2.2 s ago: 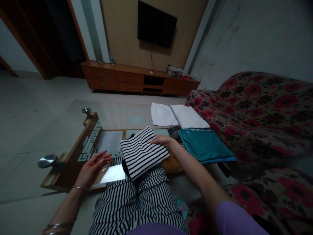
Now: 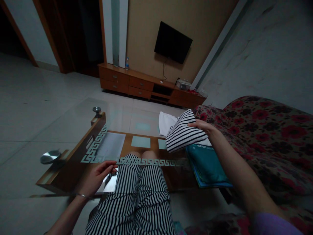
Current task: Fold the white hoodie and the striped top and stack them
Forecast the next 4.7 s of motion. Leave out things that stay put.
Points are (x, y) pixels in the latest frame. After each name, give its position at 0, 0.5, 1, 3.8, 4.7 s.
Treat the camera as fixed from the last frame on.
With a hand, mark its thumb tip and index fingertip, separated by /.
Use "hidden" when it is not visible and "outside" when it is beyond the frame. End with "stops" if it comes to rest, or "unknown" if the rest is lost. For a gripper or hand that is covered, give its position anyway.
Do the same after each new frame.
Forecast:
folded black-and-white striped top: (184, 133) (169, 123) (170, 124) (174, 126) (174, 126)
left hand: (115, 166)/(117, 164) (110, 165)/(113, 163) (110, 163)/(114, 161) (99, 174)/(109, 164) unknown
right hand: (187, 126)/(186, 123) (177, 120)/(177, 119) (178, 123)/(177, 123) (183, 189)/(174, 182) outside

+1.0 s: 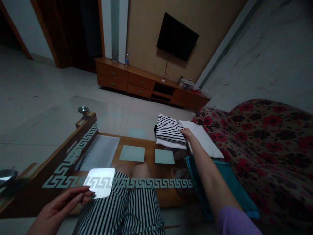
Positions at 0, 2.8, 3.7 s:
left hand: (80, 195)/(89, 189) (62, 211)/(81, 192) unknown
right hand: (180, 130)/(179, 130) (183, 225)/(173, 216) unknown

